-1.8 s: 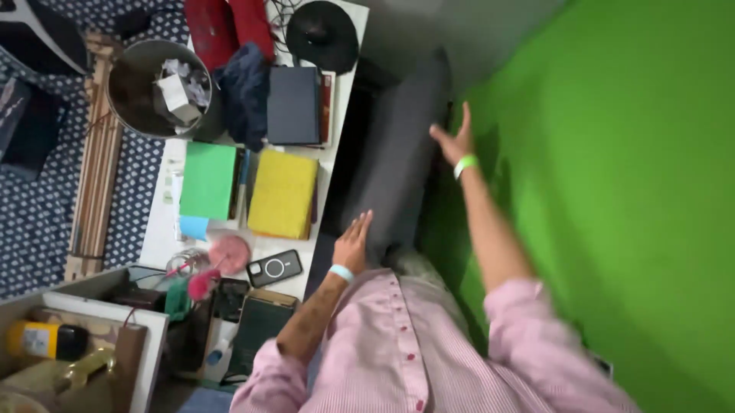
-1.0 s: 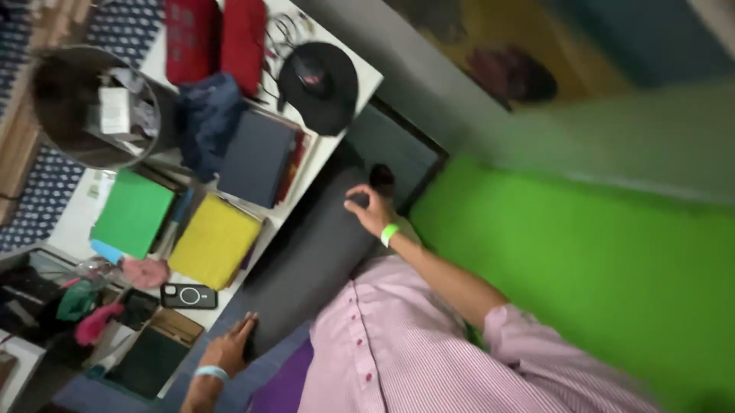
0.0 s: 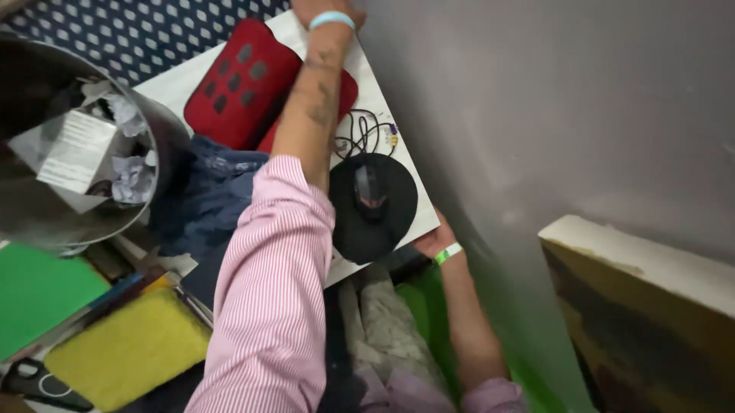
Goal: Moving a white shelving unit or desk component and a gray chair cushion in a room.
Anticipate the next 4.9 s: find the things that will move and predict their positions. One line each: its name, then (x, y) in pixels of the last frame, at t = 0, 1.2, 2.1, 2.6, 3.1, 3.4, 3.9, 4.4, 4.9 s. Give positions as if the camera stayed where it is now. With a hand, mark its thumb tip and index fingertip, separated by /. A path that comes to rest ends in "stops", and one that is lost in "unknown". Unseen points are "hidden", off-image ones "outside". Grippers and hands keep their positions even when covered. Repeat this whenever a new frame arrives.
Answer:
white desk: (172, 252) (163, 257) (177, 259) (174, 263) (168, 274) (160, 257) (154, 252) stops
right hand: (429, 204)/(411, 202) (423, 184)/(402, 185) (425, 199)/(412, 194) (425, 199)/(412, 194) (431, 207)/(422, 201) (438, 201)/(421, 191) (423, 214)/(415, 214) (421, 195)/(402, 183) (426, 203)/(408, 180)

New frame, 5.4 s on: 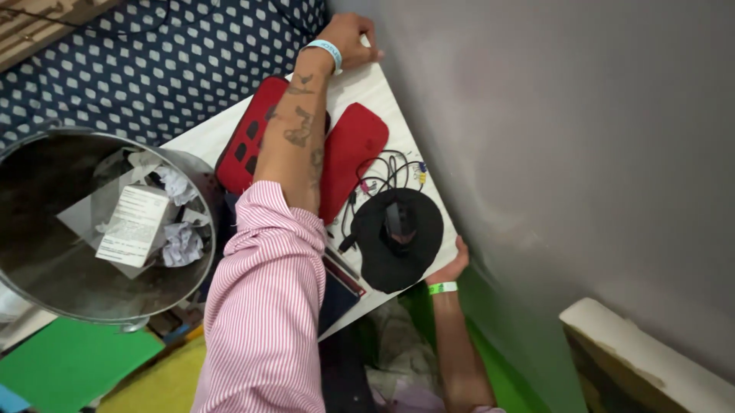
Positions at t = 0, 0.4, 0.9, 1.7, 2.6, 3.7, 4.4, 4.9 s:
office chair with gray cushion back: (342, 379) (342, 379) (342, 379) (342, 379) outside outside stops
white desk: (195, 310) (201, 306) (206, 303) (209, 272) (207, 313) (216, 275) (209, 284) (210, 276)
left hand: (379, 54)/(365, 48) (380, 58)/(369, 56) (379, 56)/(370, 19) (405, 269)/(407, 251) outside (177, 380)/(186, 359) (188, 376)/(198, 362) (190, 372)/(198, 362)
right hand: (459, 238)/(439, 217) (459, 236)/(436, 216) (465, 234)/(439, 220) (439, 242)/(414, 252) (380, 342)/(367, 332) (399, 247)/(374, 235) (396, 273)/(385, 265) (410, 241)/(399, 244)

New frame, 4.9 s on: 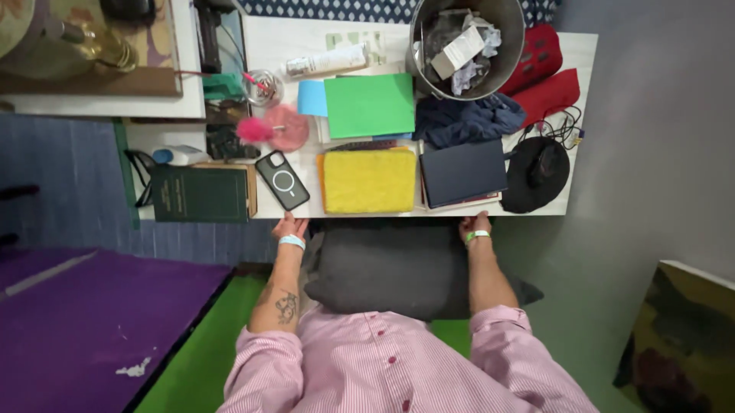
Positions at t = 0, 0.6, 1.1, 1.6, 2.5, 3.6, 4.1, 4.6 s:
office chair with gray cushion back: (402, 270) (402, 270) (418, 260) (420, 277) (427, 342) (435, 334) (439, 326) (446, 325)
white desk: (385, 132) (383, 131) (344, 166) stops
left hand: (287, 208)/(292, 207) (283, 206)/(288, 205) (347, 248)/(348, 236) (344, 274)/(349, 260) (254, 244)/(258, 242) (287, 249)/(292, 247) (282, 241)/(287, 240) (271, 239)/(276, 236)
right hand: (485, 208)/(475, 206) (480, 206)/(468, 201) (430, 264)/(437, 261) (412, 293)/(423, 295) (414, 372)/(433, 369) (381, 376)/outside (382, 373)/outside (385, 372)/outside

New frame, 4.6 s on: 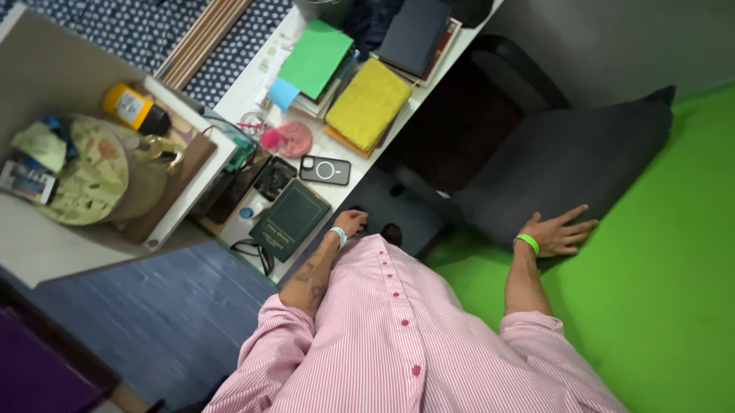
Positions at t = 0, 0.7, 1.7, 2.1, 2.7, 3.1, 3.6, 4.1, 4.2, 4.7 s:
office chair with gray cushion back: (557, 166) (549, 182) (549, 182) (549, 182) (549, 182) (549, 182) hidden hidden hidden hidden
purple door with calendar: (341, 365) (341, 365) (341, 365) (341, 365) (341, 365) (341, 365) (341, 365) outside outside outside
left hand: (364, 216)/(366, 215) (360, 260)/(363, 256) (343, 258)/(346, 261) (344, 259)/(343, 262) (280, 300)/(286, 302) (267, 305)/(270, 301) (284, 309)/(285, 311) (278, 297)/(279, 299) (270, 292)/(272, 294) (233, 324)/(240, 321)
right hand: (536, 214)/(592, 205) (403, 259)/(403, 249) (408, 252)/(408, 248) (406, 240)/(404, 236) (371, 260)/(370, 255) (309, 310)/(312, 302) (290, 371)/(299, 367) outside outside outside

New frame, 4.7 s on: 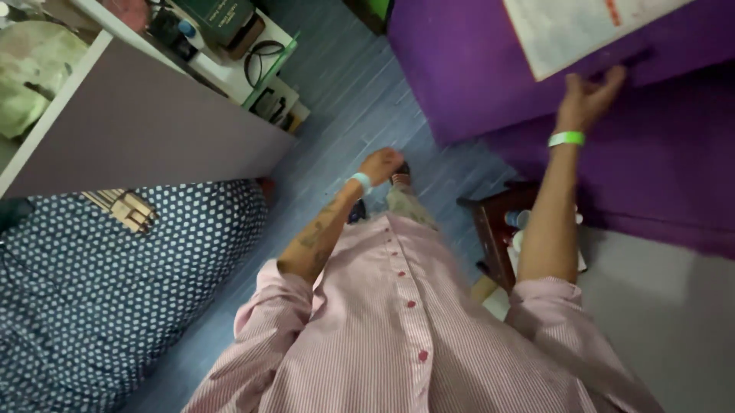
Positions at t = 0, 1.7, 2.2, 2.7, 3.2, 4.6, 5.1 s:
purple door with calendar: (540, 52) (342, 46) (336, 33) (330, 19) (324, 5) (403, 25) (511, 52)
left hand: (400, 159)/(400, 158) (221, 27)/(216, 21) unknown
right hand: (571, 77)/(620, 61) (388, 199)/(378, 187) (391, 193)/(383, 182) (385, 190)/(375, 179) (379, 186)/(368, 175) (391, 170)/(408, 125) (456, 144)/(518, 120)

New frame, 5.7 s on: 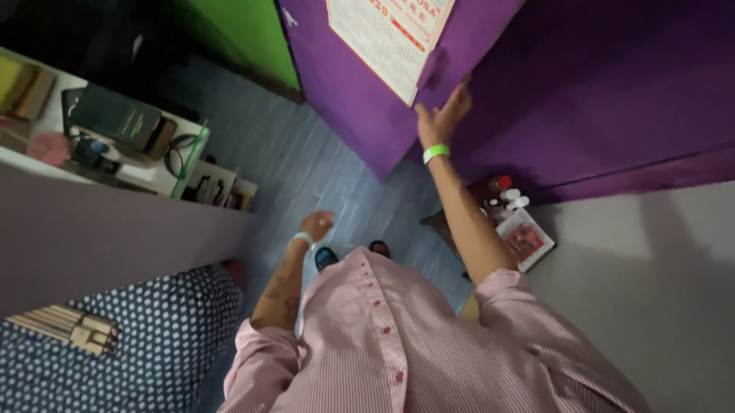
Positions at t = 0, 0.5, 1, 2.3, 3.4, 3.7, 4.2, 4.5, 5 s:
purple door with calendar: (390, 75) (410, 49) (369, 49) outside outside outside outside outside hidden
left hand: (331, 220)/(333, 214) (298, 287)/(302, 282) (295, 286)/(295, 285) (294, 262)/(294, 265) (339, 261)/(342, 263) (339, 261)/(341, 263) (337, 259)/(339, 261) (336, 268)/(339, 269) (362, 290)/(365, 289)
right hand: (417, 102)/(467, 77) (446, 74)/(498, 44) (428, 98)/(448, 77) (334, 189)/(331, 190) (339, 193)/(336, 196) (332, 184)/(329, 187) (329, 195)/(326, 199) (311, 208)/(310, 214) (295, 252)/(296, 256)

